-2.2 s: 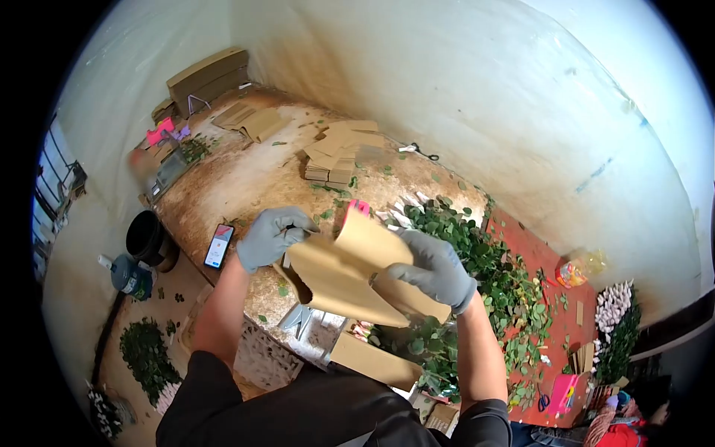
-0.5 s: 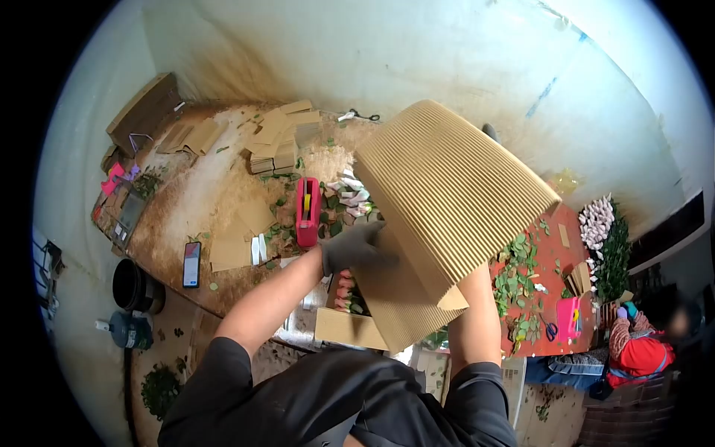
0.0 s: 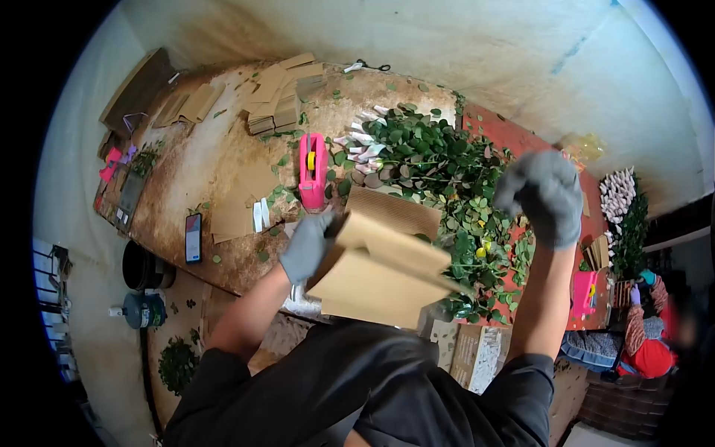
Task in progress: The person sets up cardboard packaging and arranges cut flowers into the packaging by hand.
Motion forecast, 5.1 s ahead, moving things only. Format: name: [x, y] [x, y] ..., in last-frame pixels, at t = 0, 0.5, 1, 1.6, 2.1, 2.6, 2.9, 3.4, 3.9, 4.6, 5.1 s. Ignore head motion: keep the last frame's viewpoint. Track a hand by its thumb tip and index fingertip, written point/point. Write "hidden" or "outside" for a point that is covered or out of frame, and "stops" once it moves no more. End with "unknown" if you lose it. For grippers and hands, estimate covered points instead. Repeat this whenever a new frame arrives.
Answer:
large corrugated cardboard sheet: [380, 268] [389, 275] [426, 226] [433, 199] [423, 211] [370, 228] [383, 246] [384, 247] [382, 239] [382, 225] [389, 228]
left hand: [351, 238]/[353, 228] [365, 251]/[362, 245] [353, 229]/[354, 221] [354, 255]/[346, 253] [353, 261]/[343, 256] [352, 267]/[345, 259] [347, 266]/[343, 260] [343, 262]/[341, 258] [339, 261]/[337, 256] [345, 275]/[337, 273] [347, 269]/[335, 263]
right hand: [556, 183]/[518, 179] [430, 280]/[446, 184] [512, 195]/[502, 169] [509, 159]/[505, 142] [485, 158]/[484, 145] [384, 191]/[380, 170] [355, 290]/[345, 277] [348, 305]/[342, 289] [364, 287]/[364, 252] [377, 266]/[372, 237] [369, 268]/[365, 257]

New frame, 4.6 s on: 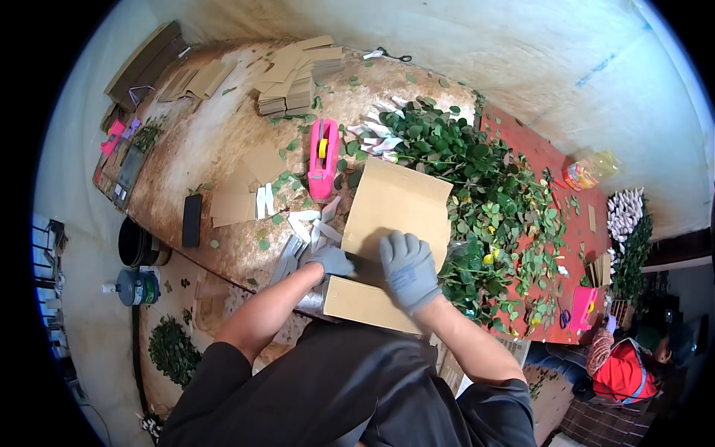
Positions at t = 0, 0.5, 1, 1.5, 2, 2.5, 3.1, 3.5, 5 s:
large corrugated cardboard sheet: [393, 223] [400, 227] [397, 230] [398, 230] [397, 230] [393, 231] [392, 234] [406, 234] [398, 244]
left hand: [349, 272]/[340, 267] [352, 266]/[338, 257] [359, 265]/[339, 257] [353, 252]/[342, 251] [359, 301]/[360, 279] [359, 310]/[361, 287] [366, 304]/[366, 280] [407, 241]/[408, 219] [394, 220]/[390, 213]
right hand: [387, 269]/[384, 239] [376, 269]/[373, 256] [378, 248]/[381, 236] [368, 271]/[372, 254] [364, 273]/[369, 253] [363, 277]/[366, 258] [363, 277]/[366, 259] [364, 272]/[372, 245] [367, 274]/[373, 248]

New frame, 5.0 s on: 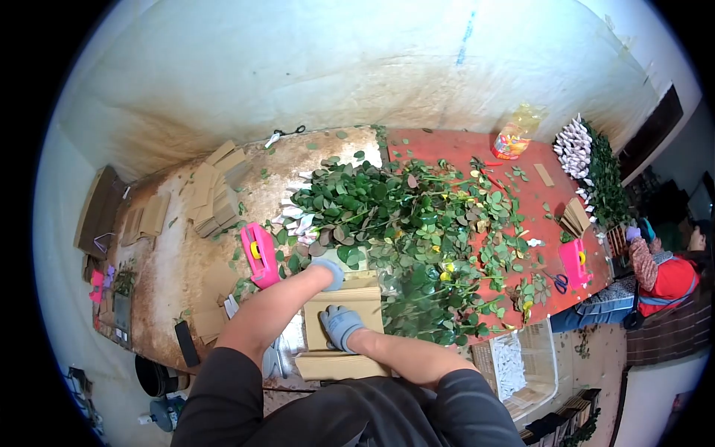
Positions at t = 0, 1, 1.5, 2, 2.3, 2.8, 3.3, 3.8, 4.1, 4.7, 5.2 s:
small cardboard rectangle: [209, 321] [209, 321] [209, 321] [209, 321] [209, 321] [215, 321] [217, 313] [321, 325] [324, 325] [329, 318] [321, 323]
left hand: [335, 286]/[333, 280] [328, 267]/[330, 259] [288, 255]/[289, 245] [326, 363]/[325, 356] [299, 353]/[298, 348] [211, 326]/[206, 312] [214, 317]/[214, 312] [318, 331]/[321, 322] [321, 331]/[320, 326] [333, 366]/[329, 340] [337, 374]/[332, 347]
right hand: [331, 341]/[327, 317] [328, 343]/[326, 318] [329, 342]/[327, 316] [331, 336]/[327, 316] [329, 341]/[327, 315] [329, 341]/[328, 312] [329, 340]/[327, 315] [338, 332]/[330, 316] [326, 327]/[333, 332] [339, 331]/[349, 331] [327, 322]/[323, 315]

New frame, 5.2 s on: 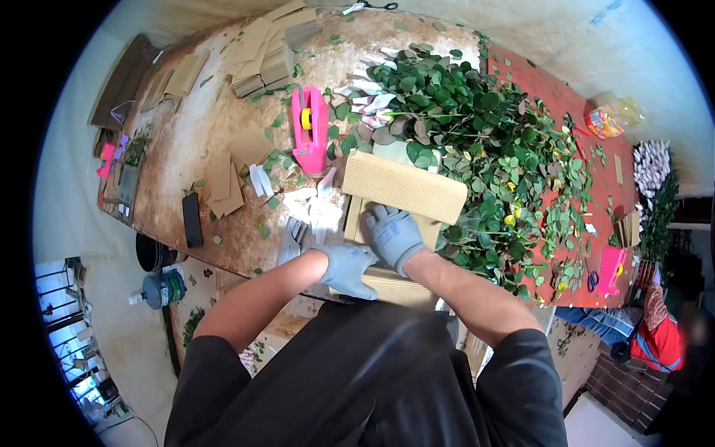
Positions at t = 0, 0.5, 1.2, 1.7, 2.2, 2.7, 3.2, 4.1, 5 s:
pale pink rose with bare bud: hidden hidden [449, 110] [497, 77] [428, 242] [437, 161] [424, 157] stops
pink rose with leafy stem: hidden hidden hidden hidden hidden hidden [454, 124] [426, 239] [410, 261]
white mesh bud sleeve: hidden hidden hidden hidden hidden hidden [376, 123] [371, 229] [356, 251]
left hand: [373, 299]/[371, 260] [375, 295]/[379, 264] [366, 287]/[365, 268] [365, 285]/[365, 268] [361, 291]/[361, 272] [365, 288]/[367, 264] [366, 286]/[364, 268] [364, 288]/[367, 263] [363, 253]/[361, 247]
right hand: [375, 228]/[371, 218] [377, 235]/[372, 213] [450, 122]/[449, 109] [510, 86]/[507, 67] [447, 249]/[445, 240] [450, 150]/[447, 141] [446, 124]/[446, 122] [430, 257]/[430, 251] [377, 252]/[370, 243]

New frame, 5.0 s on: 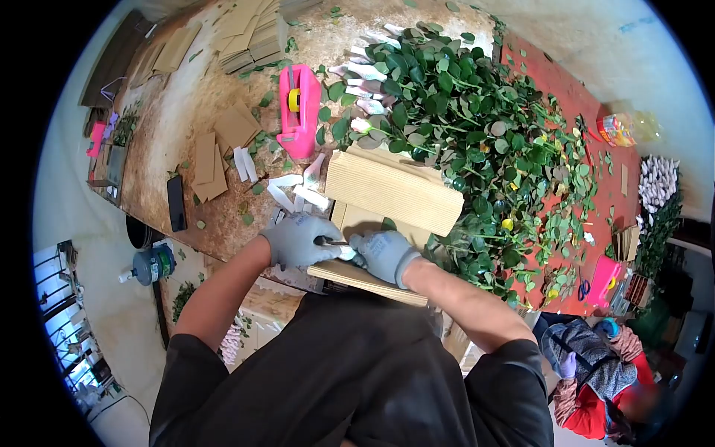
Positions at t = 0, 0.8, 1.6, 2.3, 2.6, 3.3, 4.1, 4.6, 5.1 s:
pink rose with leafy stem: hidden hidden [454, 87] [446, 139] [427, 241] [414, 249] [413, 254] stops
white mesh bud sleeve: [340, 249] [290, 222] hidden hidden hidden hidden hidden hidden hidden
white mesh bud sleeve: hidden [366, 71] [366, 71] [281, 98] [350, 204] [341, 235] [346, 240] [335, 238] [301, 194]
left hand: [345, 258]/[344, 249] [287, 235]/[285, 220] [337, 287]/[352, 265] [340, 284]/[351, 265] [340, 284]/[349, 267] [342, 287]/[351, 262] [321, 246]/[324, 238] [316, 236]/[308, 229] [292, 226]/[287, 207]
right hand: [363, 251]/[356, 240] [358, 249]/[352, 240] [447, 66]/[447, 60] [524, 190]/[514, 166] [474, 268]/[468, 256] [363, 239]/[355, 225] stops

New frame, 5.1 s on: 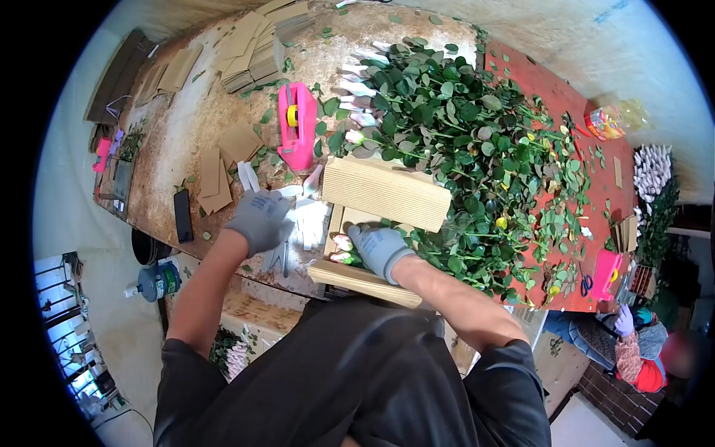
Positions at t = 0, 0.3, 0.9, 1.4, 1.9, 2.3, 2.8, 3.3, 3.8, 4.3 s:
rose with reddish leaves: hidden hidden hidden [407, 126] [440, 125] [427, 159] [407, 245] [405, 245] [405, 239] [406, 239]
left hand: [293, 229]/[288, 212] [344, 295]/[350, 264] [347, 288]/[357, 256] [345, 287]/[352, 258] [342, 288]/[352, 257] [343, 285]/[353, 257] [342, 286]/[352, 259] [345, 290]/[355, 256] [335, 233]/[335, 225] [332, 227]/[331, 225]
right hand: [363, 243]/[354, 230] [362, 245]/[356, 234] [373, 250]/[365, 238] [423, 185]/[421, 178] [443, 124]/[444, 119] [488, 185]/[480, 163] [435, 251]/[433, 240] [369, 236]/[368, 227] [369, 234]/[369, 222] [367, 227]/[365, 213]

